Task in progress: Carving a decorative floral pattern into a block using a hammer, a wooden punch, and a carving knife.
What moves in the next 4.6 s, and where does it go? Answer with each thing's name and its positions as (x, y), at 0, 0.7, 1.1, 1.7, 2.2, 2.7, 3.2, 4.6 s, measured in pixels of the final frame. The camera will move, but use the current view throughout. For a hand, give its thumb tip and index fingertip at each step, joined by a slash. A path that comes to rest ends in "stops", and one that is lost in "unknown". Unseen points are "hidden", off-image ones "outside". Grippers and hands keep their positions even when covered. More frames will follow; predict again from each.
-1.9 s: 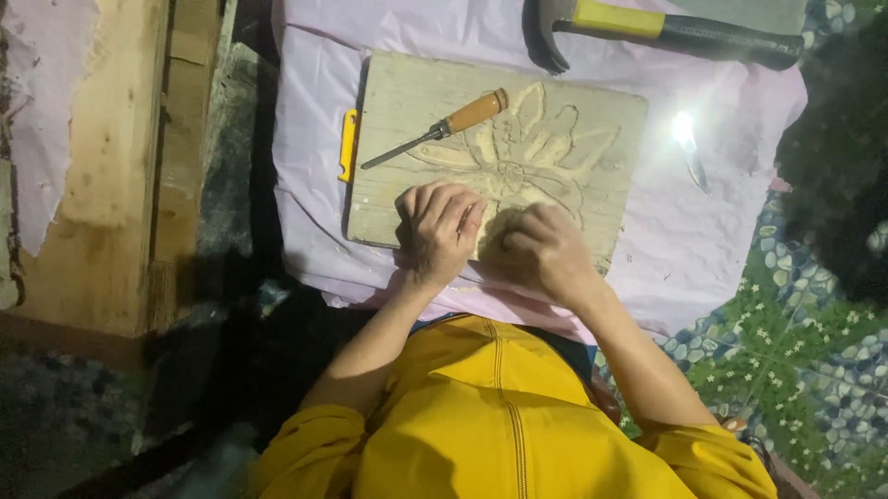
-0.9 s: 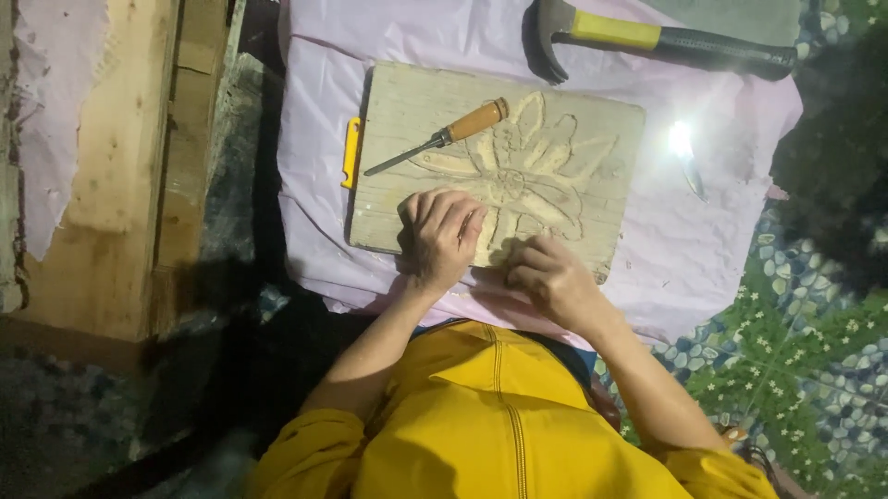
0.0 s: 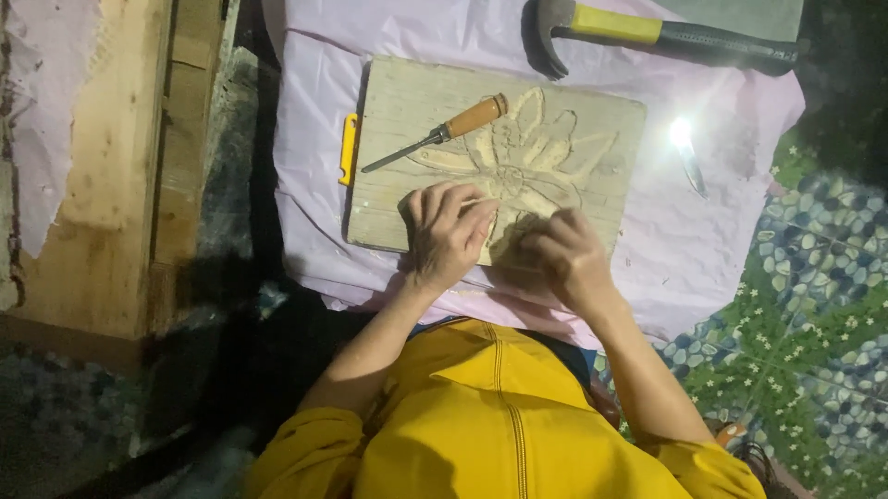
small piece of gray sandpaper: (524, 245) (488, 225) (483, 257) (494, 217) (493, 208) (492, 216) (493, 223) (516, 225)
left hand: (489, 209)/(496, 205) (461, 200)/(469, 221) stops
right hand: (528, 237)/(527, 247) (488, 227)/(491, 233) (482, 269)/(487, 276) (501, 218)/(497, 221) (502, 211)/(503, 215) (492, 232)/(502, 231) (498, 229)/(498, 230) (514, 223)/(522, 229)

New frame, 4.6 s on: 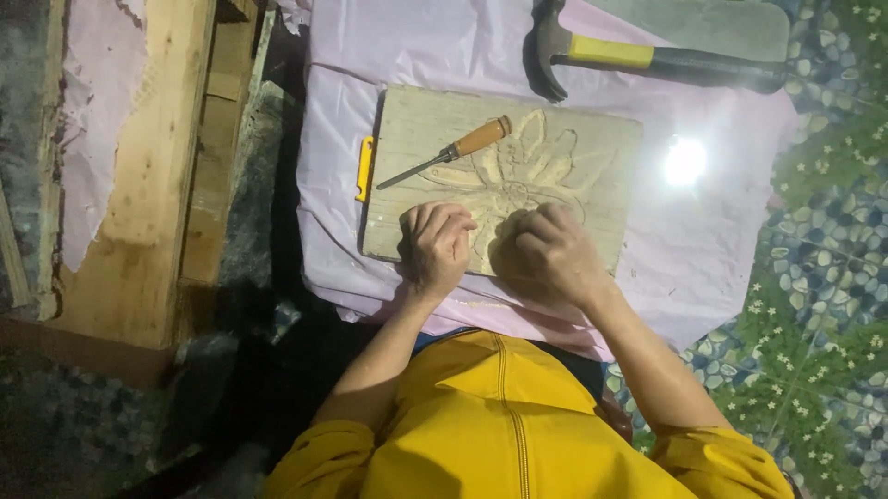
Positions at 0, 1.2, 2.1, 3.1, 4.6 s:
small piece of gray sandpaper: (518, 238) (494, 239) (523, 225) hidden hidden
left hand: (459, 216)/(475, 229) (462, 214)/(478, 229) (494, 214)/(486, 218) (489, 216)/(484, 220) (486, 221)/(482, 225)
right hand: (515, 236)/(524, 242) (489, 243)/(499, 245) (535, 225)/(527, 215) (536, 191)/(542, 195) (615, 171)/(614, 168)

